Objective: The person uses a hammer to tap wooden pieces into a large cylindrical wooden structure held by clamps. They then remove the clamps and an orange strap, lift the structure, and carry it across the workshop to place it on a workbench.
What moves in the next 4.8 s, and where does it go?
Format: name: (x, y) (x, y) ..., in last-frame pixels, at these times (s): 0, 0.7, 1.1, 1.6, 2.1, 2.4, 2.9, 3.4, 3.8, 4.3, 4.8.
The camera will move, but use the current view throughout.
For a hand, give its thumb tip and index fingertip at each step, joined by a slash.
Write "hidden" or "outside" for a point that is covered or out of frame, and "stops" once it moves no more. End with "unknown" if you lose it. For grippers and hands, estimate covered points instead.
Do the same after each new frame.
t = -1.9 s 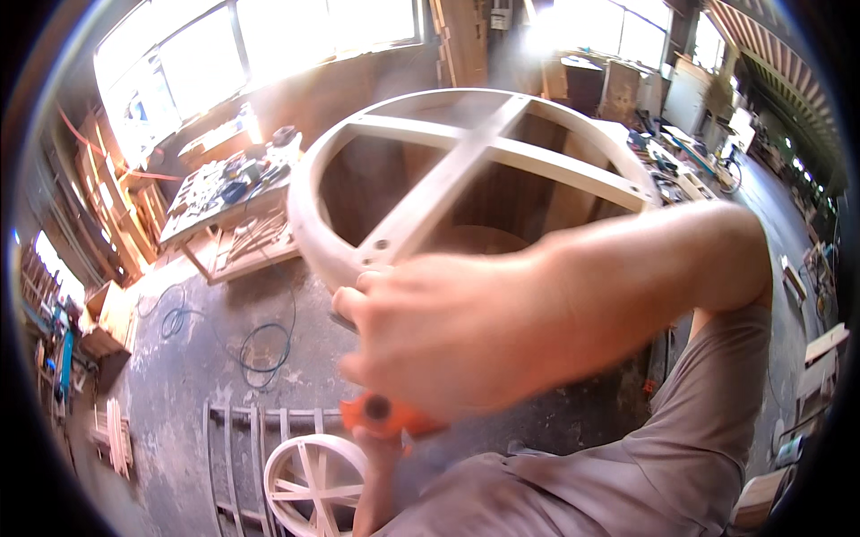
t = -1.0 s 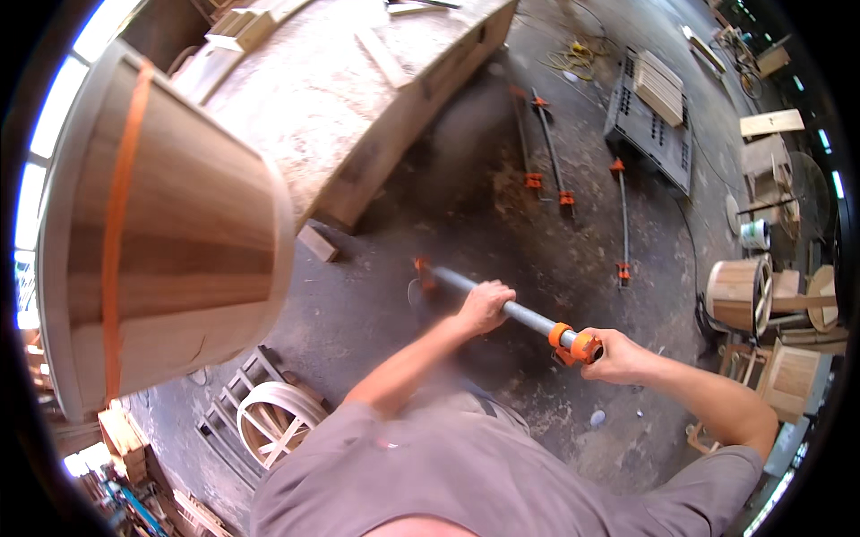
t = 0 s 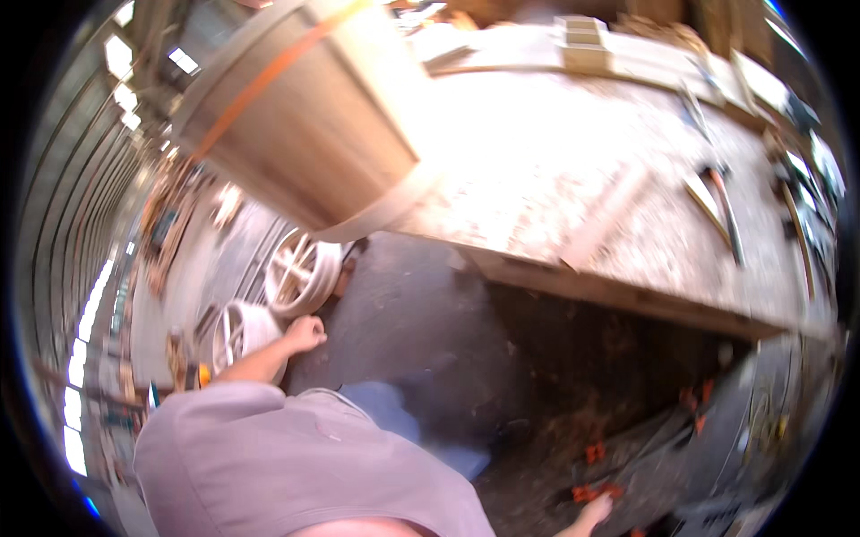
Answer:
pipe clamp with orange jaws: (645, 454) (585, 369) stops
tapered wooden barrel with cross brace: (316, 114) (316, 114) (322, 95) (331, 97) (318, 132) (315, 124) (305, 117) (319, 111) (314, 99) (282, 95) (274, 84)
orange ratchet strap: (269, 74) (269, 74) (307, 78) (345, 48) (333, 123) (358, 111) (415, 95) (374, 112) (337, 130) (287, 159) (291, 132)
putty knife with wooden handle: hidden hidden hidden (416, 53) (428, 65) (436, 73) (448, 87) (543, 39) (593, 131) stops
left hand: (323, 336)/(319, 332) (202, 177)/(207, 169) (164, 140)/(181, 136) (174, 133)/(172, 134) (168, 132)/(167, 133) (164, 134)/(165, 134) (161, 146)/(163, 145) (161, 160)/(167, 154) (164, 168)/(166, 159) (253, 186)/(239, 186) (255, 187)/(237, 190)
right hand: (601, 500)/(593, 498) (514, 309)/(527, 296) (372, 141)/(383, 122) (422, 85)/(429, 76) (413, 68)/(414, 76) (405, 67)/(405, 78) (438, 81)/(438, 87) (527, 39)/(534, 43) outside outside outside

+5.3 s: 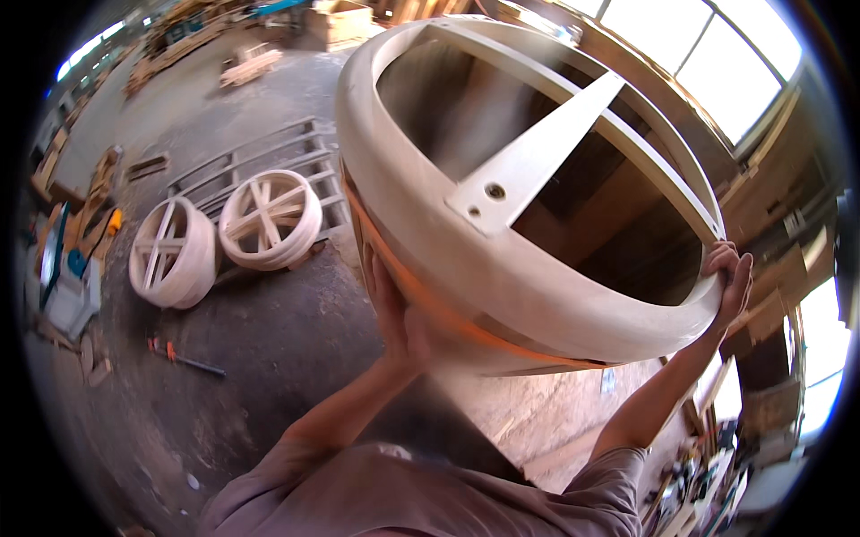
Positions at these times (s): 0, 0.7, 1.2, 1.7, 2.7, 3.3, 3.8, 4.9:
tapered wooden barrel with cross brace: (524, 215) (593, 314) (622, 313) (573, 276) (531, 242) (531, 242) (547, 238) (541, 258)
orange ratchet strap: (450, 322) (553, 404) (556, 321) (569, 286) (555, 325) (558, 340) (550, 341) (601, 402)
left hand: (410, 303)/(377, 249) (292, 226)/(292, 211) (641, 402)/(677, 380) (637, 325)/(677, 267) (502, 406)/(499, 396) (584, 428)/(625, 397) (603, 368)/(651, 336) (623, 399)/(630, 344)
right hand: (750, 260)/(710, 274) (675, 470)/(692, 453) (614, 368)/(624, 353) (640, 506)/(643, 505) (535, 512)/(542, 496) (560, 408)/(542, 419) (598, 432)/(594, 414) (683, 436)/(687, 411)

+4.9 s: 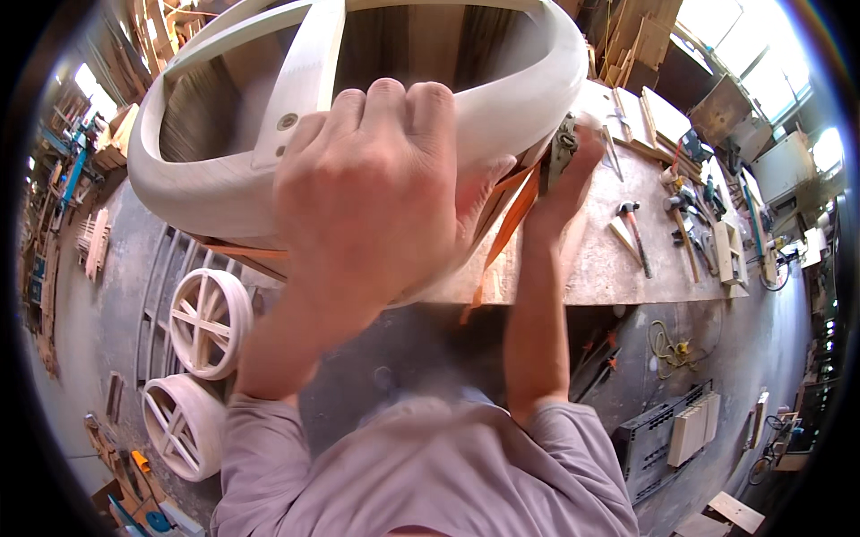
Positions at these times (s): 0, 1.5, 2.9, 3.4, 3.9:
tapered wooden barrel with cross brace: (363, 134) (358, 121) (366, 129) (371, 158) (361, 140)
orange ratchet strap: (517, 188) (339, 190) (458, 147) (411, 191) (414, 193)
left hand: (487, 157)/(427, 108) (438, 120)/(365, 93) (392, 160)/(337, 91) (378, 146)/(348, 72) (380, 312)/(378, 289)
right hand: (625, 154)/(615, 137) (513, 150)/(584, 113) (525, 294)/(499, 308) (381, 382)/(375, 391) (409, 465)/(400, 466)

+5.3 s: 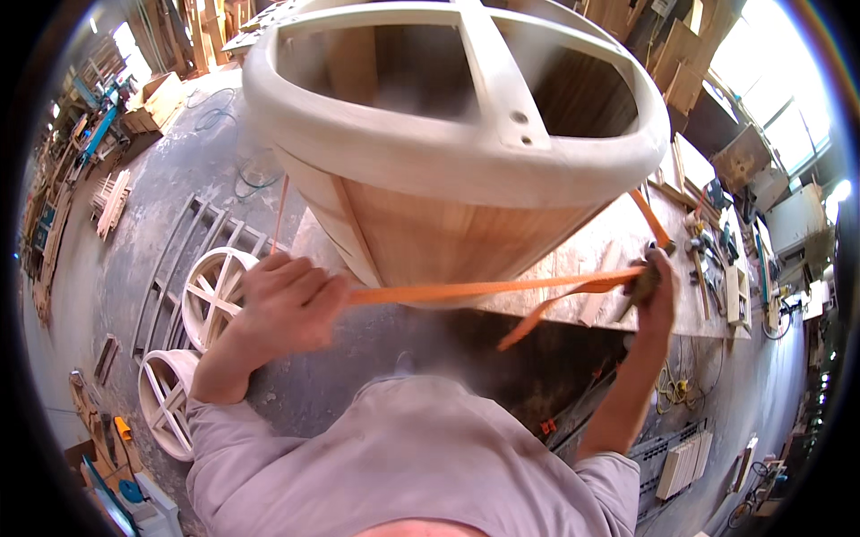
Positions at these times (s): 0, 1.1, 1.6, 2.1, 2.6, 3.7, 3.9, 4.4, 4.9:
tapered wooden barrel with cross brace: (450, 154) (450, 154) (450, 154) (442, 142) (386, 151) (292, 307) (242, 409) outside outside
orange ratchet strap: (490, 286) (657, 114) (616, 237) (616, 237) hidden hidden hidden hidden hidden
left hand: (328, 291)/(328, 289) outside outside (379, 296)/(384, 289) (408, 284)/(417, 273) (376, 411)/(373, 394) (368, 470)/(360, 455) outside outside
right hand: (656, 249)/(646, 251) (735, 167)/(732, 158) (666, 255)/(674, 253) (638, 69)/(633, 65) (354, 124)/(346, 117) (236, 442)/(203, 431) (239, 530)/(205, 523) unknown

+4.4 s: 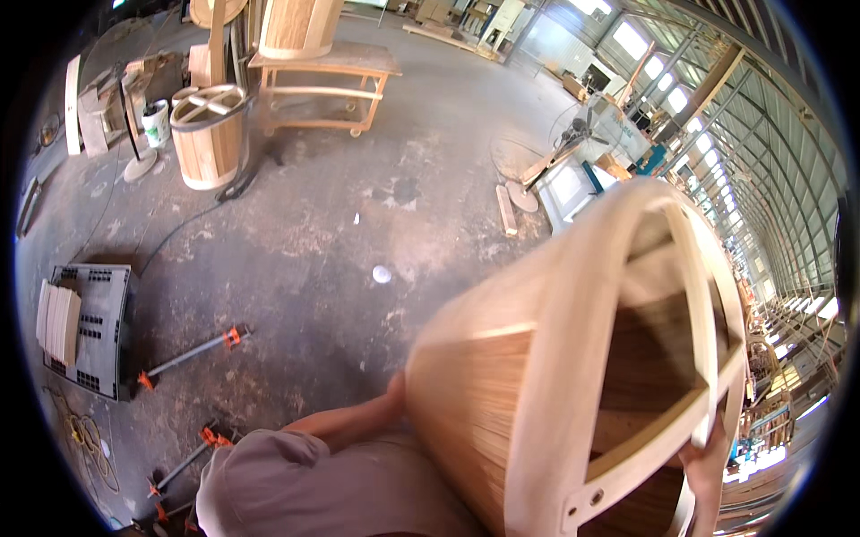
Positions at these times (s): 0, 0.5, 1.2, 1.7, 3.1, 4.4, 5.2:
tapered wooden barrel with cross brace: (571, 376) (494, 174) (430, 68) (397, 39) (379, 28) outside outside
second tapered wooden barrel with cross brace: (298, 27) (298, 27) (298, 27) (298, 27) (298, 27) (315, 25) (348, 10)
left hand: (424, 372)/(440, 377) (377, 244)/(389, 241) (363, 137)/(370, 132) (357, 110)/(362, 108) (311, 21)/(310, 17) outside outside
right hand: (682, 437)/(698, 408) (580, 172)/(578, 152) (488, 59)/(487, 52) (441, 25)/(436, 21) (421, 9)/(419, 8) (403, 3)/(408, 2) (422, 11)/(428, 7)

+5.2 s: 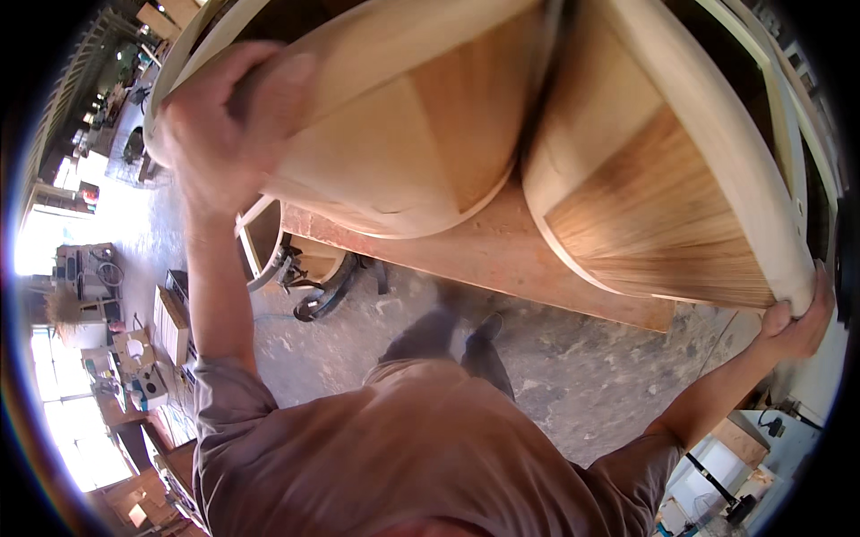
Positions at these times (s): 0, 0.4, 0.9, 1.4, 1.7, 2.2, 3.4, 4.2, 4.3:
tapered wooden barrel with cross brace: (665, 168) (253, 444) (253, 444) (788, 427) hidden hidden hidden hidden hidden
second tapered wooden barrel with cross brace: (376, 121) (199, 272) (246, 307) (575, 312) (650, 302) (785, 297) (799, 171) (828, 167) (829, 169)
wooden cart on casters: (484, 255) (484, 255) (401, 329) (584, 354) (618, 341) (564, 328) (734, 228) (785, 206) (789, 205)
left hand: (284, 72)/(274, 57) (91, 232)/(82, 213) (172, 194)/(197, 125) (195, 256)/(188, 206) (234, 227)/(266, 160) (668, 125)/(661, 92) unknown
right hand: (794, 290)/(823, 263) (604, 346)/(607, 348) (498, 336)/(499, 332) (535, 356)/(522, 358) (570, 349)/(556, 352) (591, 337)/(578, 342) (731, 271)/(723, 278) (780, 252)/(776, 258) (783, 250)/(779, 255)

